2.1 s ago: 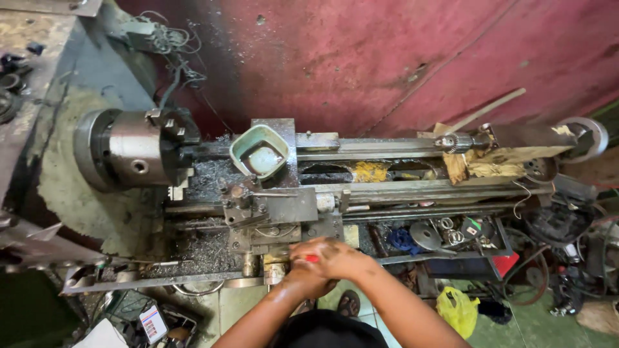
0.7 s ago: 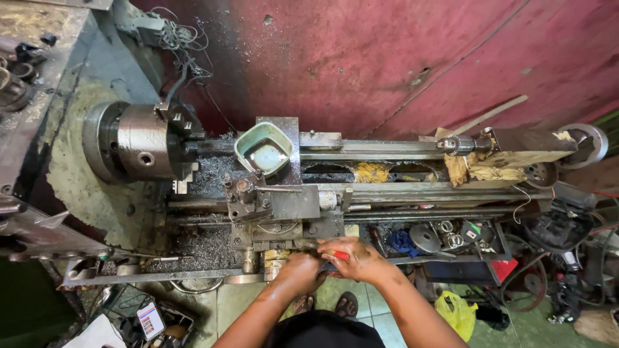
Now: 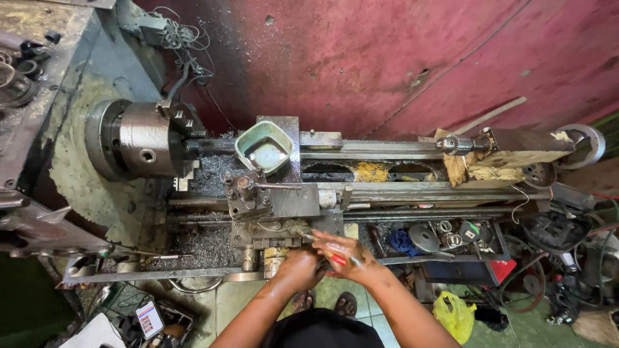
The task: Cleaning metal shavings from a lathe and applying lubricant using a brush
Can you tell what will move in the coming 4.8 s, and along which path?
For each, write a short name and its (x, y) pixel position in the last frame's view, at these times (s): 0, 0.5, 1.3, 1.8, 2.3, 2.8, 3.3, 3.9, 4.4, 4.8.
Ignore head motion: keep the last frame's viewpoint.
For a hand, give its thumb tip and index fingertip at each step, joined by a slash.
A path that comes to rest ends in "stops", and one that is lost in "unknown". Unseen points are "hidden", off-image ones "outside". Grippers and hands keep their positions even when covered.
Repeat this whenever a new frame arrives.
red-handled paintbrush: (317, 245) (318, 249) (329, 250) (318, 246) (348, 248) (320, 246) (298, 246) (270, 251) (303, 246) (322, 248)
left hand: (323, 269)/(324, 259) (324, 268)/(321, 262) (324, 269)/(323, 259) (324, 268)/(321, 266) (324, 270)/(322, 266) (324, 267)/(323, 261) (297, 253)/(288, 245) (289, 258)/(278, 234) (283, 263)/(282, 250) (264, 250)/(244, 224)
right hand: (329, 255)/(314, 243) (328, 272)/(326, 260) (337, 270)/(335, 269) (319, 257)/(316, 247) (352, 259)/(349, 251) (326, 258)/(321, 251) (305, 258)/(294, 242) (281, 261)/(276, 248) (315, 261)/(297, 244) (328, 262)/(318, 248)

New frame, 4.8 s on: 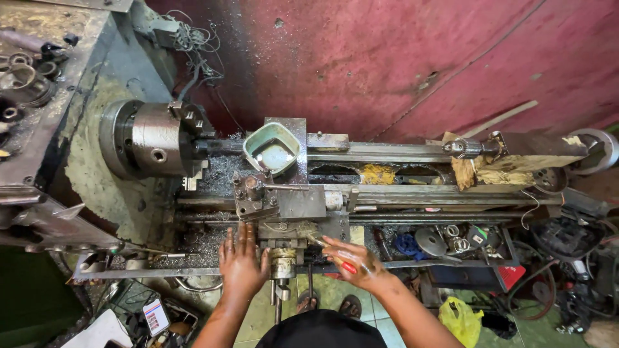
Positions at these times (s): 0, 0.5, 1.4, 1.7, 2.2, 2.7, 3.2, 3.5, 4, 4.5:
red-handled paintbrush: (328, 249) (307, 261) (291, 253) (313, 260) (339, 245) (342, 232) (336, 250) (335, 245) (335, 235) (334, 251)
left hand: (270, 250)/(251, 224) (260, 244)/(256, 229) (256, 238)/(256, 231) (266, 242)/(266, 233) (295, 250)/(294, 234) (309, 249)/(302, 233) stops
right hand: (334, 264)/(324, 250) (312, 270)/(303, 261) (314, 270)/(290, 269) (329, 275)/(310, 272) (344, 260)/(337, 247) (339, 232)/(335, 223) (338, 256)/(331, 248) (336, 251)/(330, 242) (330, 237)/(327, 225) (336, 257)/(330, 248)

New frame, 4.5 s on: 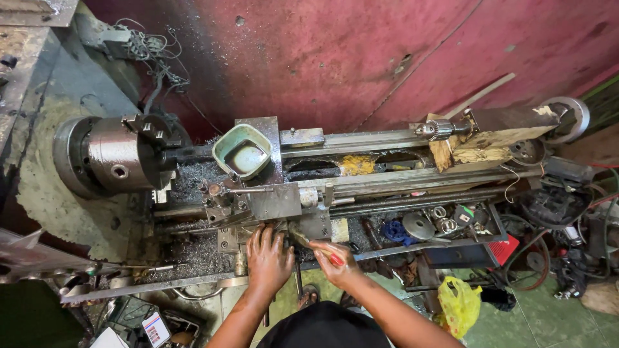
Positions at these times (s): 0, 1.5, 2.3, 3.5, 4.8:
red-handled paintbrush: (315, 247) (292, 252) (303, 255) (308, 256) (298, 255)
left hand: (291, 249)/(281, 234) (264, 251)/(249, 237) (264, 251)/(253, 230) (248, 245)/(249, 232) (239, 238)/(239, 234)
right hand: (317, 253)/(310, 245) (296, 258)/(289, 250) (308, 266)/(301, 249) (316, 271)/(304, 259) (302, 265)/(291, 262)

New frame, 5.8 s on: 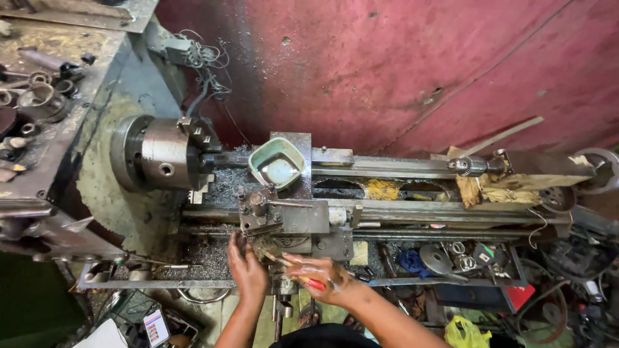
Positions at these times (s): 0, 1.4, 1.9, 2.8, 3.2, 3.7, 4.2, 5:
red-handled paintbrush: (289, 266) (319, 212) (319, 215) (324, 201) (318, 207) (328, 217) (325, 223) (334, 225)
left hand: (246, 247)/(235, 232) (250, 178)/(275, 177) (253, 178)/(275, 176) (249, 178)/(274, 177) (250, 181)/(275, 180) (250, 177)/(273, 178) (252, 181)/(274, 182) (298, 242)/(282, 210)
right hand: (305, 278)/(287, 270) (318, 206)/(316, 203) (316, 207)/(314, 204) (325, 199)/(321, 198) (320, 203)/(315, 201) (332, 212)/(329, 210) (328, 218)/(325, 215) (336, 223)/(331, 218)

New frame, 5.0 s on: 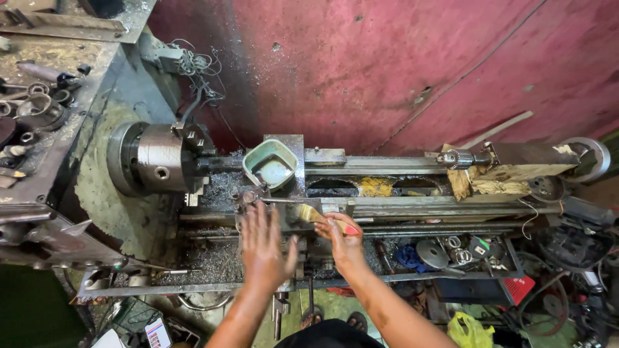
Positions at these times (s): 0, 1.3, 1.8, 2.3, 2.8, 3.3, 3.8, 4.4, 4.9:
red-handled paintbrush: (328, 221) (312, 217) (324, 214) (335, 208) (335, 243) (354, 240) (309, 248) (299, 258) (297, 252)
left hand: (292, 239)/(275, 207) (317, 248)/(302, 222) (317, 246)/(300, 220) (324, 234)/(300, 207) (311, 242)/(305, 202) (317, 243)/(313, 211) (309, 257)/(304, 251) (227, 223)/(230, 205) (237, 196)/(249, 184)
right hand: (330, 220)/(325, 216) (315, 223)/(306, 211) (335, 227)/(328, 209) (341, 223)/(330, 214) (341, 256)/(329, 243) (354, 250)/(350, 243) (310, 255)/(308, 249) (303, 265)/(297, 259) (300, 264)/(295, 252)

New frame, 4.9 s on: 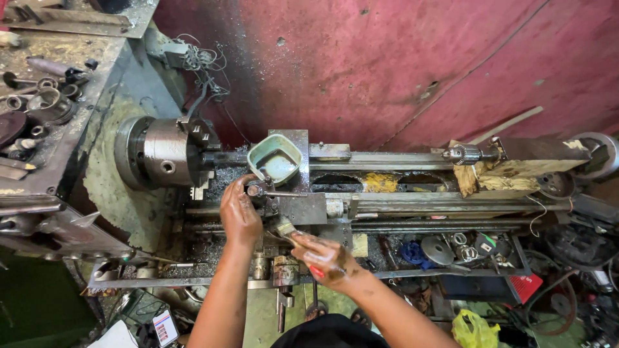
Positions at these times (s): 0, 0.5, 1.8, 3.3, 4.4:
red-handled paintbrush: (300, 246) (288, 249) (304, 207) (272, 257) (317, 259)
left hand: (241, 189)/(252, 178) (239, 198)/(253, 180) (235, 203)/(254, 185) (217, 219)/(237, 192) (228, 230)/(235, 202)
right hand: (303, 257)/(298, 246) (299, 263)/(287, 253) (314, 221)/(309, 221) (292, 270)/(266, 266) (323, 273)/(317, 260)

